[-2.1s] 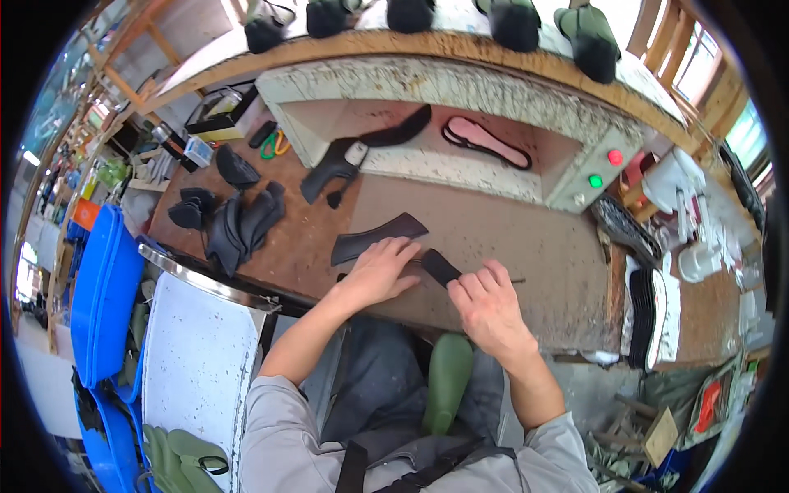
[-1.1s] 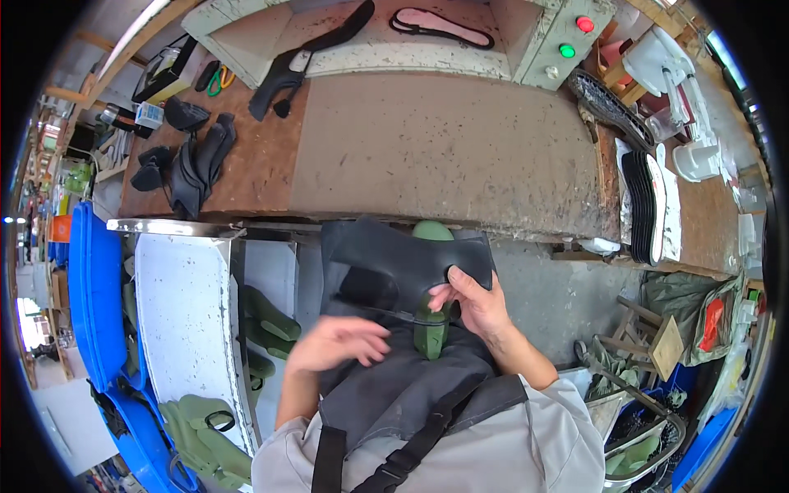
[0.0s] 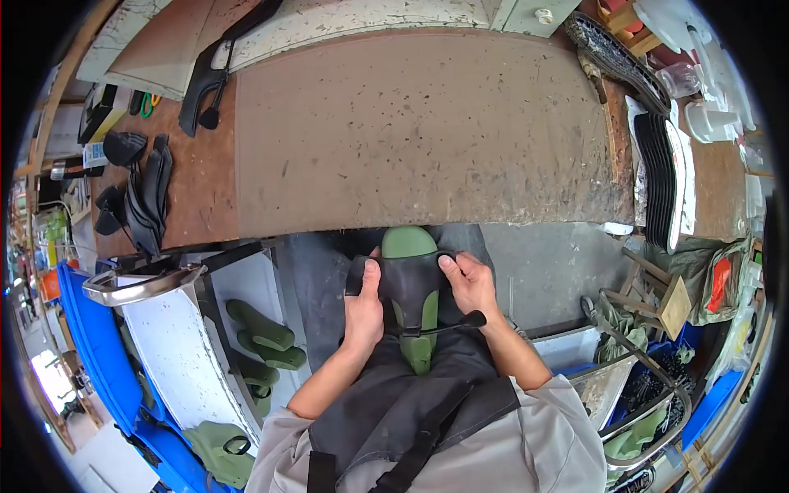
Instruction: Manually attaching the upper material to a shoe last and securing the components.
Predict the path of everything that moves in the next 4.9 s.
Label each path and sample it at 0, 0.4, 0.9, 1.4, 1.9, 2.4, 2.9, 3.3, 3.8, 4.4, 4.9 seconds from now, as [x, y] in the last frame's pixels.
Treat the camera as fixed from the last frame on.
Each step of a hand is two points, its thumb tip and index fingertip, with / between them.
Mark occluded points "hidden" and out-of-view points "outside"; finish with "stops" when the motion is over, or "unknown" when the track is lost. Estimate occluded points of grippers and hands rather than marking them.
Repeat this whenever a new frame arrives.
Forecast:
black shoe upper with strap: [411, 281] [403, 278] [372, 428] [384, 435] [391, 421] [404, 376] [420, 426] [433, 442] [426, 437] [454, 414] [443, 434]
green shoe last with white insole: [413, 296] [409, 309] [364, 432] [371, 431] [376, 411] [402, 378] [427, 429] [440, 440] [430, 446] [440, 423] [437, 438]
left hand: [369, 260]/[383, 252] [363, 262]/[379, 260] [310, 375]/[337, 349] [319, 391]/[348, 352] [325, 370]/[362, 343] [346, 341]/[366, 321] [414, 406]/[411, 394] [430, 424]/[427, 416] [460, 421]/[458, 392] [435, 391]/[436, 387] [430, 400]/[444, 373]
right hand: [443, 258]/[456, 273] [439, 261]/[446, 280] [403, 427]/[409, 419] [403, 433]/[412, 422] [406, 417]/[407, 381] [409, 360]/[413, 314] [442, 417]/[447, 382] [474, 448]/[470, 414] [462, 464]/[456, 426] [500, 438]/[493, 407] [475, 460]/[476, 438]

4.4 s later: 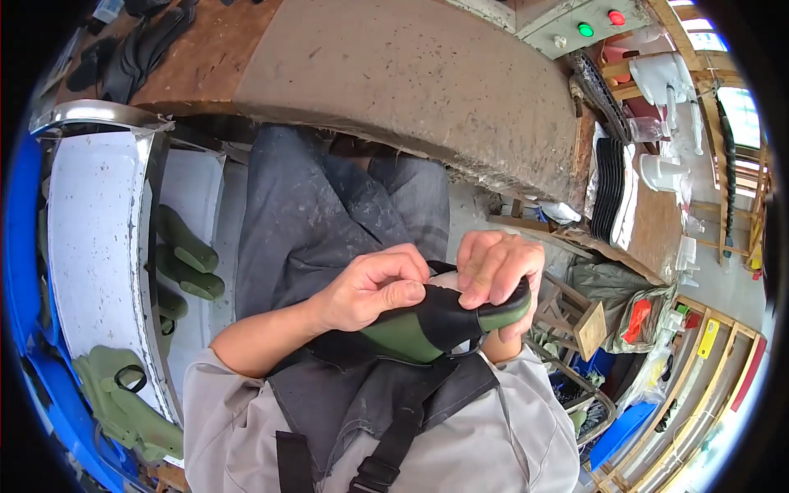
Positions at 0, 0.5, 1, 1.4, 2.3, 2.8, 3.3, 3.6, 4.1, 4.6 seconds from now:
black shoe upper with strap: [444, 320] [429, 346] [414, 351] [388, 291] [356, 306] [379, 319] [358, 144] [432, 158] [333, 213] [286, 126]
green shoe last with white insole: [434, 323] [432, 341] [432, 339] [399, 274] [340, 294] [352, 298] [357, 226] [443, 269] [472, 192] [426, 205]
left hand: [422, 293]/[416, 297] [412, 306]/[423, 284] [437, 317]/[462, 242] [403, 311]/[395, 228] [321, 324]/[347, 252] [340, 340]/[353, 267] [330, 154]/[381, 161] [372, 122]/[413, 182] [253, 226]/[280, 164] [268, 143]/[246, 168]
right hand: [497, 348]/[499, 298] [474, 374]/[488, 330] [456, 374]/[474, 289] [400, 252]/[408, 187] [385, 291]/[386, 293] [394, 294]/[357, 226] [399, 226]/[421, 211] [457, 254]/[493, 253] [444, 217]/[496, 156] [408, 201]/[451, 163]

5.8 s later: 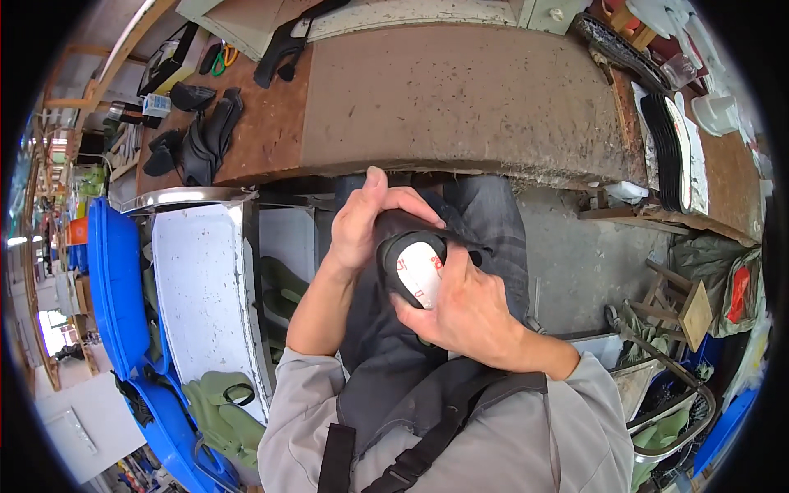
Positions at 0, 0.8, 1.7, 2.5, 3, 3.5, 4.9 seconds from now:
black shoe upper with strap: [401, 229] [413, 243] [419, 280] [420, 259] [417, 233] [411, 229] [453, 230]
green shoe last with white insole: [417, 269] [423, 278] [436, 321] [439, 301] [431, 292] [428, 287] [456, 287]
left hand: [373, 169]/[432, 223] [387, 193]/[440, 232] [312, 297]/[350, 174] [420, 213]/[451, 233] [399, 201]/[438, 225] [380, 193]/[430, 223] [421, 177]/[464, 212]
right hand: [400, 300]/[449, 247] [402, 307]/[451, 267] [441, 322]/[460, 270] [446, 268]/[453, 229] [441, 275]/[447, 238] [453, 279]/[460, 263] [466, 285]/[486, 284]

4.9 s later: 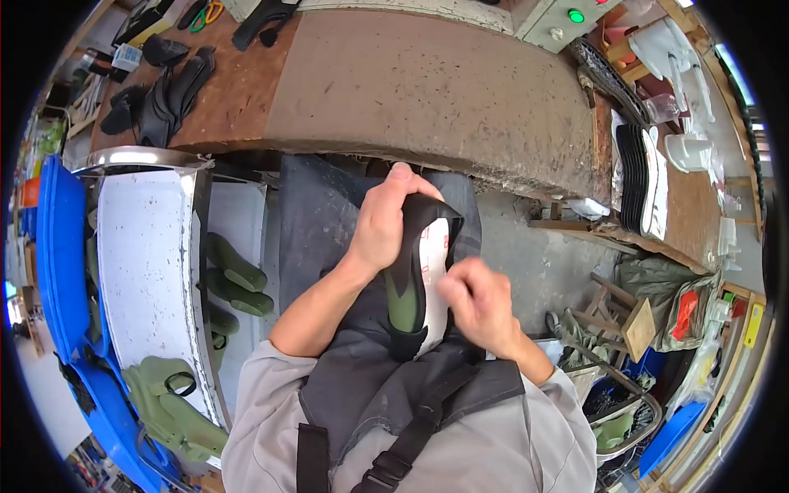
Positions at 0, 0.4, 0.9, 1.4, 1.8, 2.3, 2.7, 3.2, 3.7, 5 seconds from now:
black shoe upper with strap: [422, 222] [421, 218] [429, 237] [410, 235] [384, 233] [403, 238] [401, 243] [384, 261] [380, 293] [394, 257]
green shoe last with white insole: [419, 281] [413, 270] [413, 279] [414, 287] [397, 291] [416, 293] [419, 294] [406, 308] [397, 346] [404, 325]
left hand: [397, 162]/[433, 204] [398, 163]/[427, 194] [409, 194]/[430, 206] [387, 206]/[415, 206] [369, 247]/[394, 212] [397, 263]/[405, 211] [398, 271]/[399, 210] [389, 310]/[377, 226] [362, 316]/[393, 263] [413, 274]/[417, 248]
right hand: [429, 280]/[449, 280] [401, 284]/[433, 299] [413, 300]/[434, 316] [403, 292]/[424, 246] [387, 316]/[371, 238] [405, 315]/[386, 250] [411, 316]/[390, 257] [399, 334]/[378, 262] [422, 304]/[406, 221] [415, 290]/[411, 217]

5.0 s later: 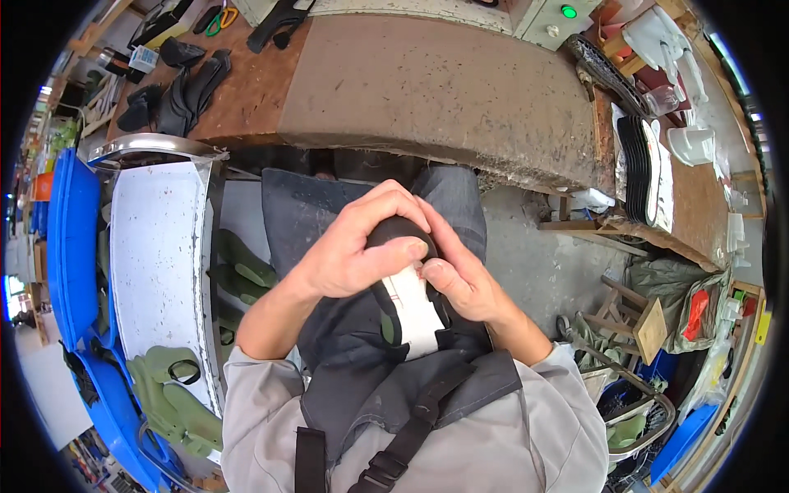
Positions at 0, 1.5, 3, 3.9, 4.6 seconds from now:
black shoe upper with strap: [399, 234] [480, 147] [439, 181] [353, 140] [102, 196]
green shoe last with white insole: [409, 302] [475, 144] [432, 220] [360, 193] [138, 194]
left hand: [418, 247]/[422, 225] [483, 188]/[524, 87] [387, 182]/[450, 190] [307, 158]/[414, 155] [148, 217]/[144, 194]
right hand: [420, 267]/[417, 200] [456, 174]/[491, 79] [462, 247]/[468, 221] [426, 278]/[407, 244] [411, 179]/[407, 154]

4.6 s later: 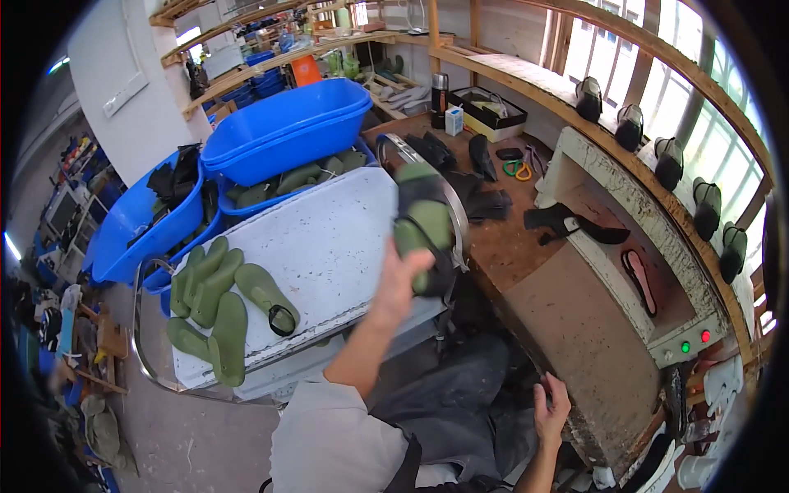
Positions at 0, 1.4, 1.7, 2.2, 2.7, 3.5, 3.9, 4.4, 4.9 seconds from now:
black shoe upper with strap: [423, 203] [342, 206] stops
green shoe last with white insole: [424, 229] [345, 206] stops
green shoe last with black loop: [265, 297] [265, 297] [265, 297] [252, 295] [251, 295] [326, 285] [546, 320] [570, 334] [570, 332]
white metal trolley: [302, 271] [286, 283] [290, 271] stops
left hand: [426, 255]/[420, 230] [430, 201]/[399, 189] [404, 234]/[367, 213] [264, 307]/[251, 296] [249, 305]/[245, 305] [319, 314]/[339, 291] [542, 335]/[540, 304] [588, 329]/[581, 299] [564, 359]/[561, 320]
right hand: [534, 389]/[545, 375] [515, 381]/[514, 377] [507, 381]/[505, 376] [473, 390]/[472, 385] [459, 385]/[459, 376] [462, 376]/[462, 362] [557, 349]/[570, 337] [636, 311]/[640, 308] [630, 301]/[641, 294]

